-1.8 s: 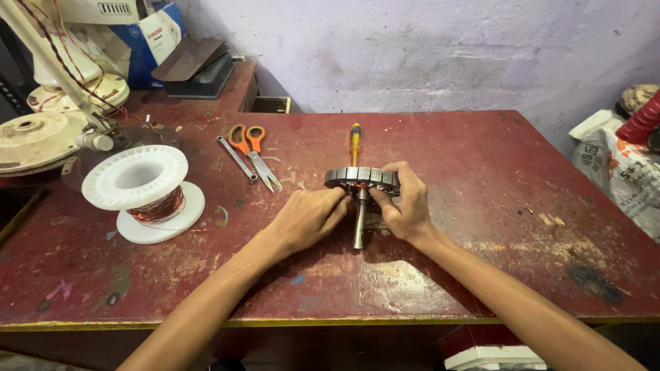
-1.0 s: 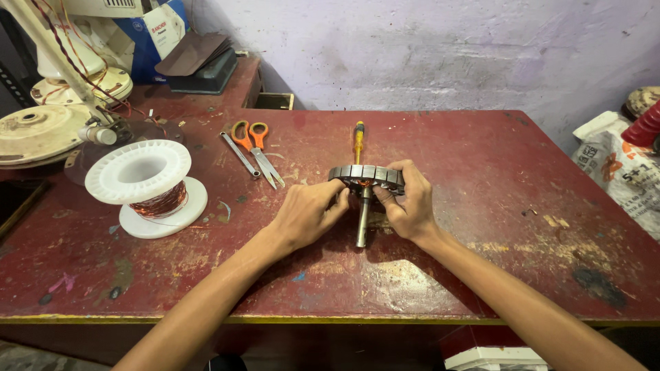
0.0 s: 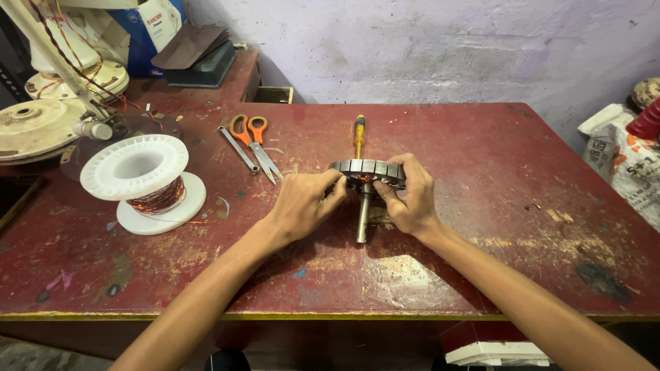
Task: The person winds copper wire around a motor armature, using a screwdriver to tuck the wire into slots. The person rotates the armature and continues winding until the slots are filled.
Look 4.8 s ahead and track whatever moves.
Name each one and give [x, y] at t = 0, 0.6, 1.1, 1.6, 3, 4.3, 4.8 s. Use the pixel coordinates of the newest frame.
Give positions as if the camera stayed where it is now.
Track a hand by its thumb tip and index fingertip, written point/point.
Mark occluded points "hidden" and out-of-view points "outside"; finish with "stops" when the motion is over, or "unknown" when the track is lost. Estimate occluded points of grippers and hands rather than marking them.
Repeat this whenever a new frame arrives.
left hand: [342, 183]/[336, 187] [342, 172]/[343, 177] [343, 167]/[349, 181] [339, 165]/[344, 177] [347, 160]/[343, 156] [357, 145]/[357, 142] [360, 156]/[346, 159]

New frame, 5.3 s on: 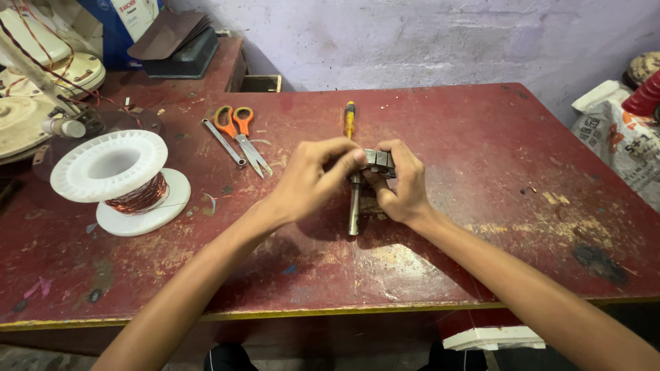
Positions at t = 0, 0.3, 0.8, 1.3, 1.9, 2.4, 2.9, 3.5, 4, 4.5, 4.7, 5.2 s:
round metal motor armature with shaft: [363, 169] [356, 167] [355, 167] [358, 165] [357, 164] [364, 165] [360, 167] [353, 164] [359, 165] [357, 167] [349, 163] [350, 163]
thin copper wire strand: hidden [352, 192] [342, 216] [337, 204] [335, 201] [343, 186] [329, 203] [315, 210] [331, 195] [322, 205] [321, 208] [318, 216]
left hand: [358, 156]/[362, 159] [357, 222]/[343, 221] [330, 267]/[320, 267] [342, 158]/[355, 137] [335, 156]/[347, 149] [340, 155]/[348, 148] [339, 154]/[347, 150] [335, 153]/[346, 153] [335, 150]/[341, 149] [336, 156]/[339, 147] [341, 174]/[335, 144] [340, 168]/[341, 144]
right hand: [372, 173]/[376, 159] [366, 168]/[377, 157] [367, 165]/[376, 157] [371, 177]/[385, 163] [343, 180]/[348, 173] [330, 211]/[335, 204] [315, 266]/[305, 237] [351, 175]/[346, 173] [318, 225]/[322, 223] [301, 265]/[302, 251] [347, 176]/[352, 166] [346, 169]/[355, 145]

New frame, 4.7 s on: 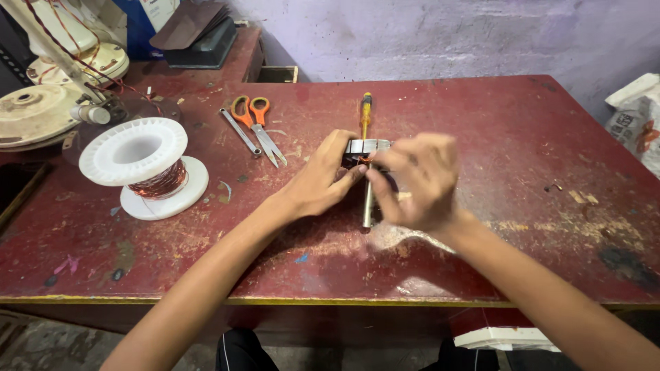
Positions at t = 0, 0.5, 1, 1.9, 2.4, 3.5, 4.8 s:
thin copper wire strand: [343, 203] [340, 211] [340, 211] [340, 211] [340, 211] [340, 211] [361, 172]
left hand: [362, 169]/[357, 139] [361, 163]/[362, 139] [361, 163]/[361, 141] [363, 167]/[359, 146] [359, 163]/[360, 143] [365, 164]/[362, 145] [345, 164]/[346, 193]
right hand: [369, 171]/[374, 160] [367, 164]/[377, 140] [366, 165]/[375, 142] [377, 171]/[382, 139] [372, 168]/[374, 143] [366, 168]/[384, 145] [397, 146]/[379, 140]

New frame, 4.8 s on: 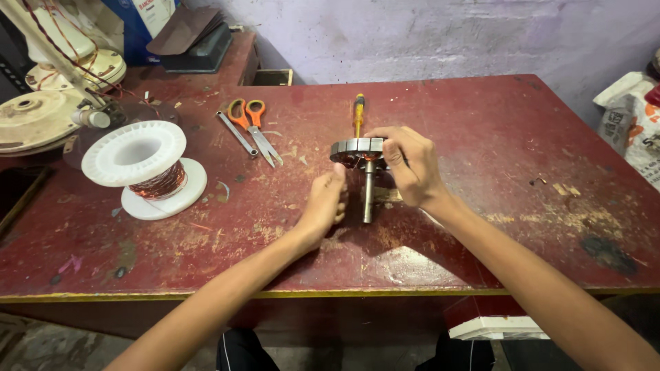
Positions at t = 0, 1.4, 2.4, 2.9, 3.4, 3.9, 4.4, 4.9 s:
thin copper wire strand: [353, 168] [363, 189] [346, 217] [350, 205] [355, 191] [359, 178] [355, 195] [349, 208]
left hand: [338, 162]/[339, 190] [361, 215]/[341, 235] [366, 144]/[369, 139] [360, 156]/[366, 139] [366, 161]/[364, 137] [364, 164]/[365, 137] [366, 160]/[367, 137] [361, 153]/[368, 139]
right hand: [385, 142]/[370, 138] [391, 143]/[377, 144] [367, 164]/[379, 144] [371, 165]/[392, 140] [366, 176]/[378, 180] [360, 194]/[365, 197] [355, 223]/[362, 233] [356, 178]/[356, 193]

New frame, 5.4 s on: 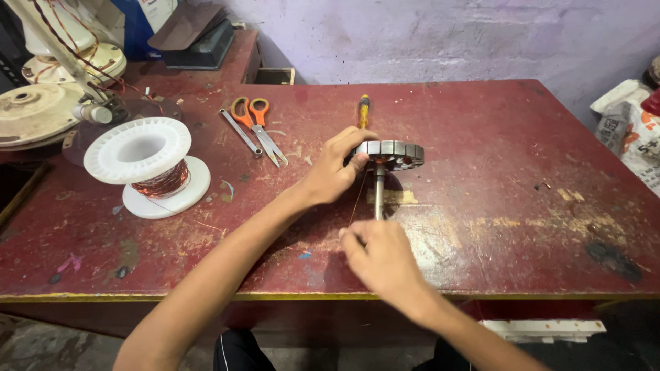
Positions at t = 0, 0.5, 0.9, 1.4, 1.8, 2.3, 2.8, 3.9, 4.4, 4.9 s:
thin copper wire strand: [358, 200] [324, 222] [324, 222] [321, 228] [329, 225] [328, 225] [330, 225] [333, 217] [336, 213] hidden
left hand: [371, 154]/[375, 138] [373, 152]/[370, 131] [377, 154]/[371, 128] [371, 179]/[350, 180] [369, 179]/[356, 178] [369, 175]/[356, 175] [371, 167]/[360, 172] [375, 165]/[366, 164] [375, 159]/[364, 160] [373, 144]/[371, 145]
right hand: [344, 232]/[350, 249] [351, 226]/[363, 250] [384, 169]/[400, 140] [384, 160]/[400, 147] [384, 160]/[399, 145] [387, 161]/[398, 145] stops

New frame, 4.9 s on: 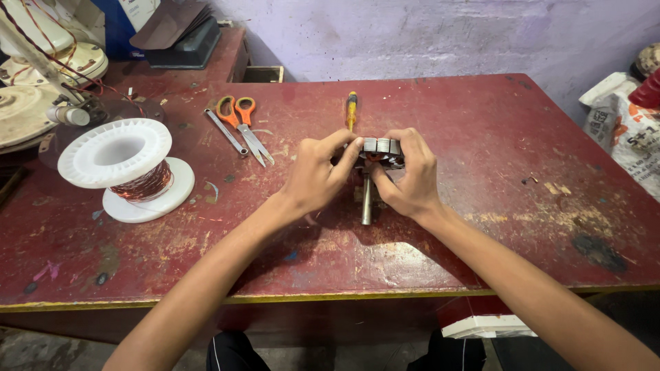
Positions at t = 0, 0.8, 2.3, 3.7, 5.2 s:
left hand: [359, 144]/[357, 145] [372, 157]/[375, 157] [337, 108]/[343, 111] [358, 122]/[349, 131] [299, 103]/[301, 101]
right hand: [376, 163]/[387, 142] [379, 159]/[377, 141] [368, 160]/[364, 144] [366, 155]/[366, 146] [364, 156]/[361, 149]

